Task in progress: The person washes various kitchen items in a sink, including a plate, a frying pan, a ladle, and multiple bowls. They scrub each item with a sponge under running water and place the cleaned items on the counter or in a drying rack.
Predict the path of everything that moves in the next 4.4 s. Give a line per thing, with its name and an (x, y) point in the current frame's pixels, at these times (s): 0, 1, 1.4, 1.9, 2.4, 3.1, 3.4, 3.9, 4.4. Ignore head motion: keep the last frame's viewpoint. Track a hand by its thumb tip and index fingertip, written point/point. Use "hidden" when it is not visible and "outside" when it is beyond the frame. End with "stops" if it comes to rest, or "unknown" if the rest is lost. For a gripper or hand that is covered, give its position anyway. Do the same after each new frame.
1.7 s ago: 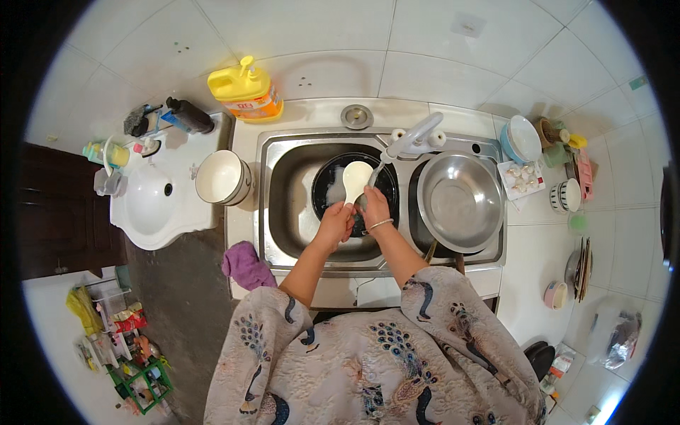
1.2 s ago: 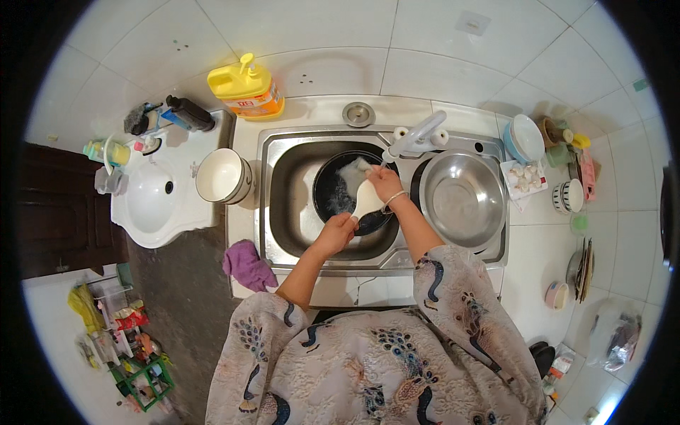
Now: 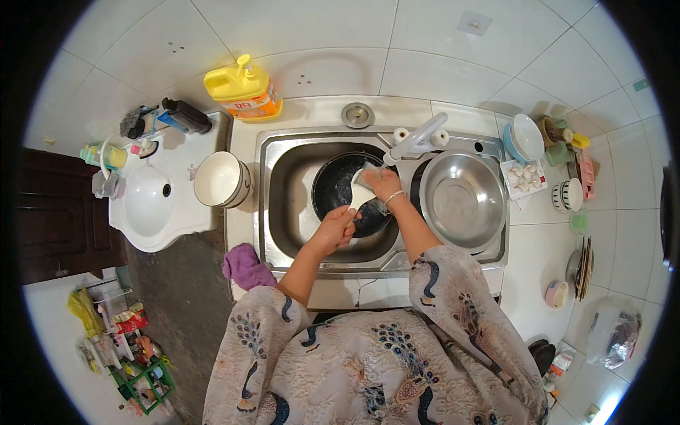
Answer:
white rice paddle: (359, 193) (368, 183) (358, 174) (375, 180) (371, 174) (346, 176) (339, 187) (344, 202) (353, 197)
grey scouring cloth: (365, 175) (385, 169) (373, 195) (383, 206) (382, 198) (364, 189) (356, 179) (360, 185) (382, 177)
left hand: (354, 211)/(359, 218) (372, 197)/(374, 199) (371, 193)/(369, 196) (376, 199)/(374, 209) (374, 198)/(375, 201) (354, 195)/(359, 197) (345, 203)/(352, 207) (349, 222)/(352, 223) (343, 215)/(350, 220)
right hand: (363, 174)/(367, 167) (377, 175)/(379, 172) (382, 196)/(377, 190) (438, 145)/(439, 129) (403, 147)/(404, 134) (366, 193)/(361, 193) (358, 191)/(352, 179) (360, 186)/(354, 179) (384, 171)/(390, 159)

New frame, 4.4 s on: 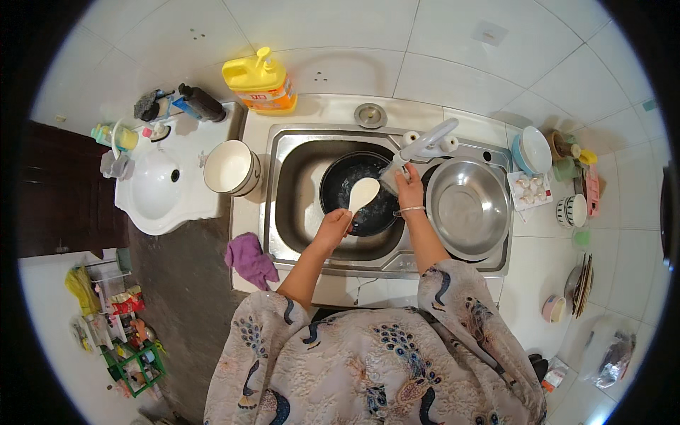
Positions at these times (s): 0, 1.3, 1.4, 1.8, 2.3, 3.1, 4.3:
white rice paddle: (361, 195) (354, 198) (356, 199) (352, 203) (349, 187) (360, 196) (362, 205)
grey scouring cloth: (392, 178) (365, 180) (372, 173) (351, 182) (358, 189) (376, 170) (352, 180)
right hand: (394, 173)/(401, 162) (362, 181)/(364, 174) (367, 174)/(367, 173) (355, 189)/(351, 178) (365, 183)/(368, 170) (383, 157)/(379, 157) (357, 175)/(355, 162)

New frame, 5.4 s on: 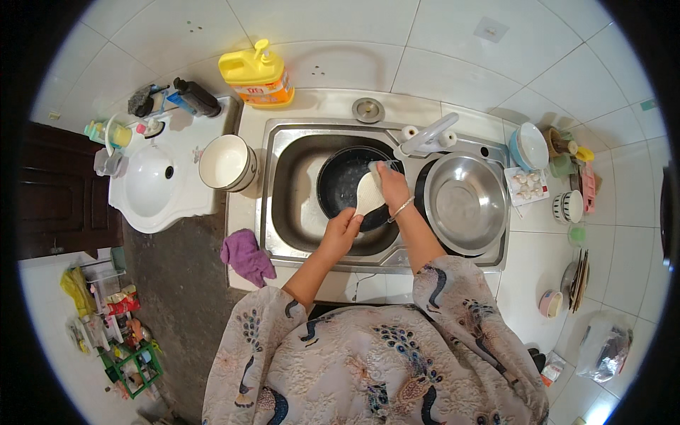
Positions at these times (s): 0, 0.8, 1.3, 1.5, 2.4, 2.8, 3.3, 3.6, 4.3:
white rice paddle: (368, 198) (354, 184) (363, 184) (357, 184) (342, 191) (352, 179) (348, 203) (339, 199) (348, 194)
grey scouring cloth: (376, 173) (386, 180) (384, 172) (390, 178) (371, 176) (345, 186) (354, 177) (344, 190) (370, 175)
left hand: (359, 216)/(356, 226) (347, 204)/(352, 213) (350, 201)/(359, 214) (350, 206)/(353, 211) (336, 209)/(339, 201) (347, 204)/(346, 207) (341, 218)/(345, 222) (338, 218)/(343, 221) (339, 224)/(348, 223)
right hand: (375, 165)/(373, 176) (394, 161)/(379, 161) (379, 159)/(366, 165) (414, 157)/(388, 157) (370, 181)/(376, 172) (353, 192)/(353, 185) (352, 177)/(359, 176) (342, 188)/(352, 188) (366, 168)/(367, 170)

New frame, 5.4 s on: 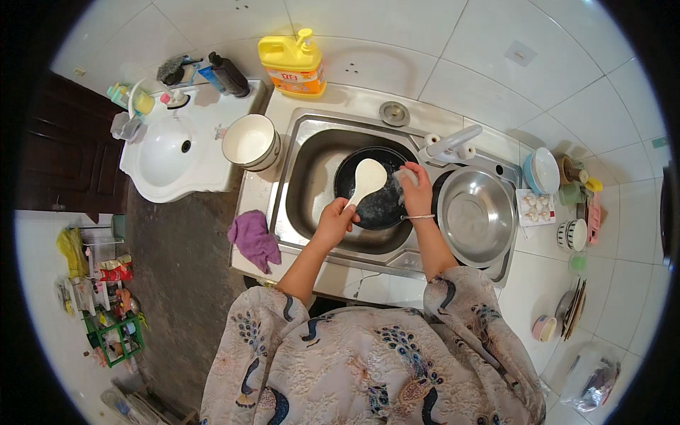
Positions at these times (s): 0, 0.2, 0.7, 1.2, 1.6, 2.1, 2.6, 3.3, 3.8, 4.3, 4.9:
white rice paddle: (368, 181) (360, 207) (362, 191) (349, 181) (325, 140) (330, 119) (337, 91) (432, 133) (440, 151) (425, 163) (391, 183)
stack of large floral bowls: (252, 142) (252, 142) (252, 142) (252, 142) (252, 142) (254, 145) (298, 125) (365, 134) (388, 155) (399, 171) (360, 215)
left hand: (355, 205)/(356, 211) (360, 211)/(363, 214) (341, 215)/(347, 212) (342, 216)/(338, 201) (279, 185)/(269, 182) (248, 153)/(251, 157) (291, 161)/(265, 120) (345, 163)/(307, 120) (354, 180)/(334, 141) (365, 191)/(352, 146) (327, 220)/(315, 174)
right hand: (401, 176)/(402, 166) (372, 185)/(367, 172) (395, 184)/(393, 170) (357, 188)/(355, 199) (328, 155)/(329, 159) (272, 142)/(281, 151) (335, 140)/(332, 105) (381, 162)/(409, 96) (402, 173)/(420, 123) (403, 186)/(419, 153) (379, 222)/(403, 178)

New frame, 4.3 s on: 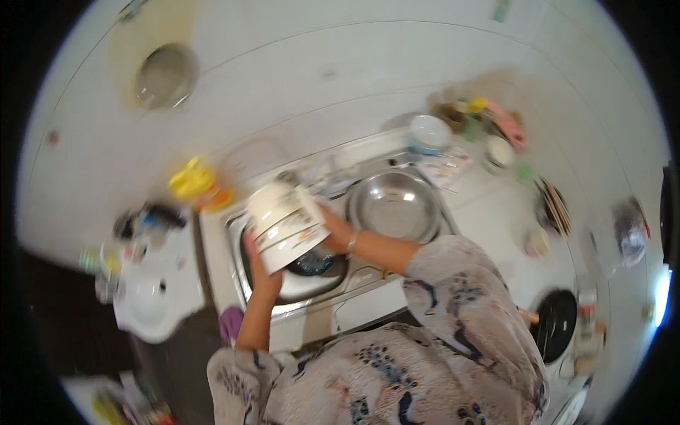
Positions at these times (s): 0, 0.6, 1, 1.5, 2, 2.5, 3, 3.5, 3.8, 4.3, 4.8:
white rice paddle: (309, 205) (290, 236) (379, 205) (519, 200) (524, 198) (524, 195) (539, 211) (543, 216) (550, 207) hidden hidden
stack of large floral bowls: (285, 225) (276, 266) (357, 241) (502, 208) (513, 203) (516, 198) stops
left hand: (283, 251)/(253, 227) (272, 286)/(244, 259) (339, 262)/(327, 222) (488, 217)/(485, 199) (502, 211)/(499, 202) (512, 203)/(501, 198) (512, 209)/(500, 194) (510, 203)/(488, 193) (491, 178)/(470, 173) (472, 154)/(465, 161) (479, 153)/(476, 157)
right hand: (305, 231)/(299, 202) (302, 265)/(295, 227) (379, 242)/(376, 219) (507, 219)/(505, 218) (517, 214)/(512, 219) (526, 201)/(518, 214) (538, 223)/(538, 223) (541, 226)/(546, 221) (551, 213)/(553, 209) (503, 145)/(494, 154) (504, 138)/(492, 146)

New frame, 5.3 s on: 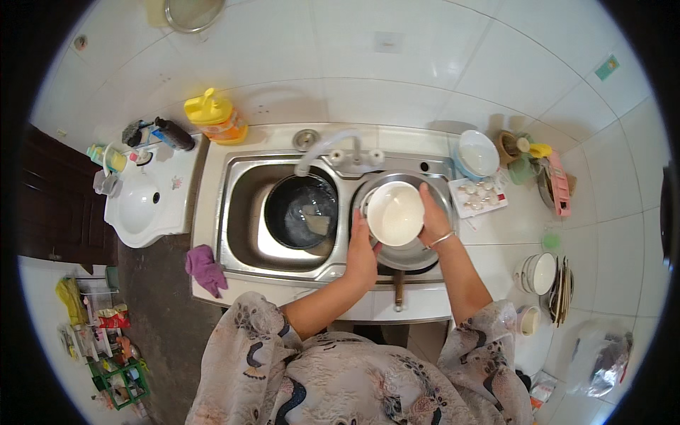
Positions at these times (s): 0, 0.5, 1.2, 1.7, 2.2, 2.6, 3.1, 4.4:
grey scouring cloth: (317, 224) (317, 224) (317, 224) (317, 224) (315, 231) (314, 237) (334, 200) hidden
small white patterned bowl: (395, 214) (271, 220) (317, 207) (314, 199) (291, 204) (289, 203) (296, 195) (310, 190)
stack of small patterned bowls: (373, 209) hidden hidden (316, 212) (320, 204) (320, 204) (320, 204) hidden
left hand: (361, 219)/(362, 212) (262, 222)/(257, 215) (308, 213)/(309, 204) (302, 206)/(304, 197) (282, 214)/(283, 205) (281, 213)/(283, 205) (289, 207)/(292, 200) (302, 202)/(305, 197)
right hand: (425, 186)/(401, 194) (297, 199)/(285, 205) (336, 203)/(332, 206) (326, 215)/(325, 214) (316, 242)/(319, 234) (313, 228)/(321, 224) (343, 188)/(350, 193) (337, 166)/(347, 157)

